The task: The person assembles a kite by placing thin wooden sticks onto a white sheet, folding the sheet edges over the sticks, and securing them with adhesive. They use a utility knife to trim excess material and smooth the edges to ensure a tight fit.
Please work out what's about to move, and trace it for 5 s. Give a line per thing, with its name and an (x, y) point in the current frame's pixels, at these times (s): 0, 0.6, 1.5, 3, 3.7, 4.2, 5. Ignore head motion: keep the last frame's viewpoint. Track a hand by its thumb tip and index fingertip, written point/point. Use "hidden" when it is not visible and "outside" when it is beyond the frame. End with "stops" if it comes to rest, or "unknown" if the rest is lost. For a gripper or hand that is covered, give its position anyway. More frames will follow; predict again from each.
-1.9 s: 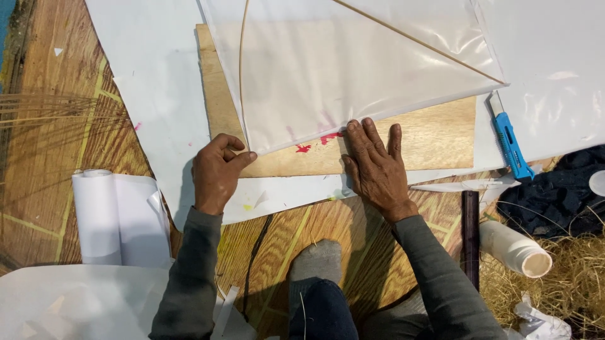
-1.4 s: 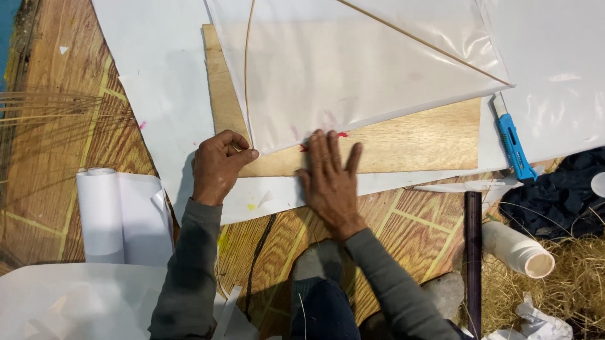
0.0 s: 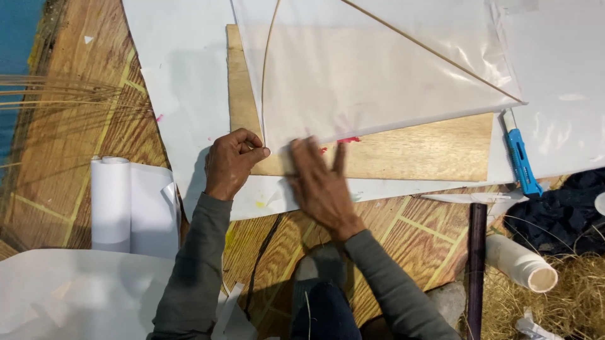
translucent white kite with thin wooden sticks: (373, 55) (375, 55) (328, 59) (328, 63) (324, 50) (335, 52) (344, 54)
blue utility knife: (519, 155) (519, 155) (519, 155) (519, 155) (519, 155) (527, 147) (462, 176)
left hand: (263, 150)/(260, 149) (264, 153)/(261, 148) (228, 152)/(224, 138) (372, 181)/(374, 147) (416, 156)/(426, 142) (430, 150)/(438, 144) (447, 145)/(464, 140)
right hand: (287, 176)/(290, 140) (345, 163)/(355, 132) (319, 178)/(338, 140) (472, 120)/(513, 94) (439, 157)/(468, 137) (523, 173)/(554, 147) (444, 203)/(464, 182)

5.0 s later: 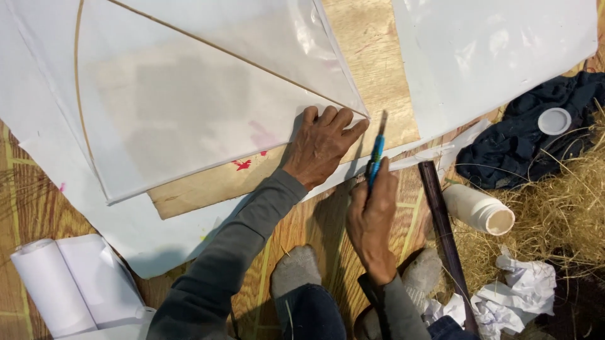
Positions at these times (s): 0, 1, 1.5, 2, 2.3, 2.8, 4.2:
blue utility knife: (377, 151) (366, 157) (364, 159) (362, 156) (361, 156) (356, 169) (448, 139)
left hand: (350, 124)/(365, 114) (350, 127)/(365, 118) (352, 128)/(367, 119) (354, 124)/(367, 119) (359, 123)/(365, 123) (359, 124)/(364, 121) (338, 122)/(333, 125)
right hand: (368, 184)/(383, 155) (347, 187)/(375, 162) (351, 187)/(376, 161) (347, 184)/(372, 158) (345, 185)/(371, 159) (335, 202)/(367, 170) (360, 119)/(371, 89)

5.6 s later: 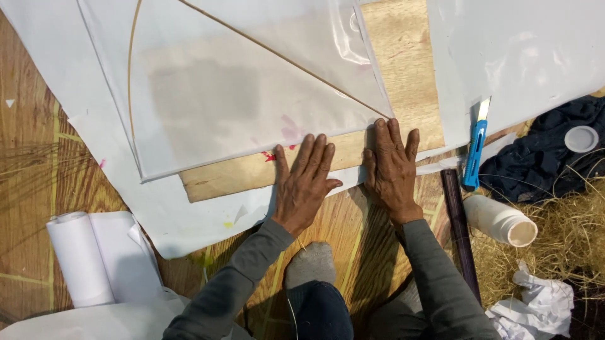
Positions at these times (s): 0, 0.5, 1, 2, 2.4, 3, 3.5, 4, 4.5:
translucent white kite with thin wooden sticks: (246, 59) (249, 57) (249, 58) (247, 59) (253, 59) (260, 59) stops
left hand: (342, 181)/(332, 145) (336, 177)/(326, 142) (334, 179)/(322, 143) (160, 181)/(130, 168) (161, 177)/(155, 172) (184, 184)/(178, 181) (298, 178)/(289, 146) (290, 161)/(284, 137) (281, 159)/(286, 149)
right hand: (367, 149)/(378, 120) (331, 164)/(340, 131) (371, 150)/(388, 119) (372, 152)/(387, 121) (378, 147)/(393, 117) (341, 156)/(351, 124) (305, 168)/(309, 135) (387, 128)/(390, 99) (384, 127)/(376, 102)

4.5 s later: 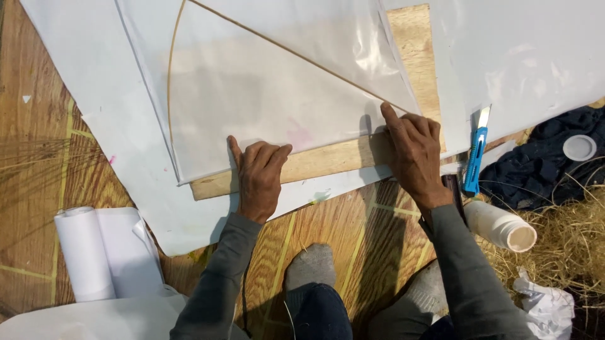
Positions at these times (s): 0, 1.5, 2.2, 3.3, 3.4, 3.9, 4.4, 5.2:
translucent white kite with thin wooden sticks: (267, 62) (280, 73) (278, 73) (276, 76) (276, 75) (278, 76) stops
left hand: (285, 156)/(291, 146) (307, 173)/(315, 167) (309, 173)/(313, 167) (299, 185)/(325, 166) (299, 183)/(323, 166) (308, 180)/(314, 171) (309, 179)/(313, 172) (314, 176)/(315, 174)
right hand: (387, 127)/(381, 101) (411, 163)/(425, 142) (427, 166)/(440, 144) (507, 204)/(543, 189) (513, 228)/(560, 224) (476, 236)/(503, 241) (475, 230)/(506, 238) (434, 173)/(440, 150)

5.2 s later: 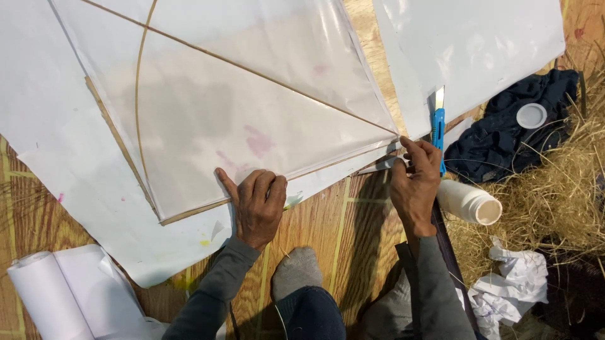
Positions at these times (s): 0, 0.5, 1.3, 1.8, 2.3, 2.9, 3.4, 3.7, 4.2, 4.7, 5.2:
right hand: (400, 161)/(402, 138) (406, 156)/(397, 134) (411, 158)/(403, 141) (352, 178)/(347, 155) (363, 172)/(359, 151) (479, 183)/(476, 183) (456, 223)/(482, 215) (453, 220)/(479, 213) (378, 184)/(383, 163) (341, 185)/(336, 161) (333, 185)/(331, 162)

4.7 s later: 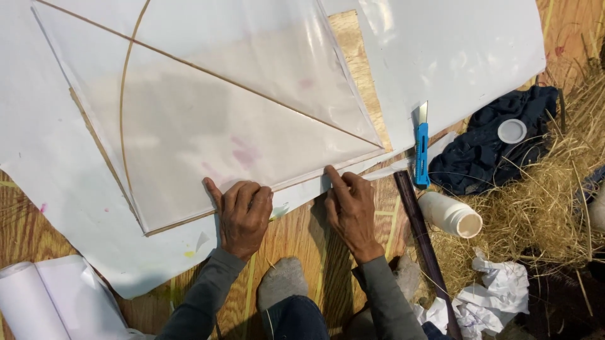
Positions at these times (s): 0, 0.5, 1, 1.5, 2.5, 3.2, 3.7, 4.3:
translucent white kite with thin wooden sticks: (215, 94) (214, 95) (213, 98) (232, 93) (215, 92) stops
left hand: (269, 191)/(268, 188) (269, 191)/(268, 189) (264, 194)/(265, 191) (247, 210)/(244, 195) (236, 210)/(233, 193) (234, 207)/(233, 191) stops
right hand: (332, 193)/(328, 168) (325, 193)/(323, 170) (477, 217)/(503, 223) (438, 232)/(465, 237) (399, 208)/(408, 188) (302, 202)/(293, 181) (299, 201)/(287, 178) (326, 196)/(314, 175)

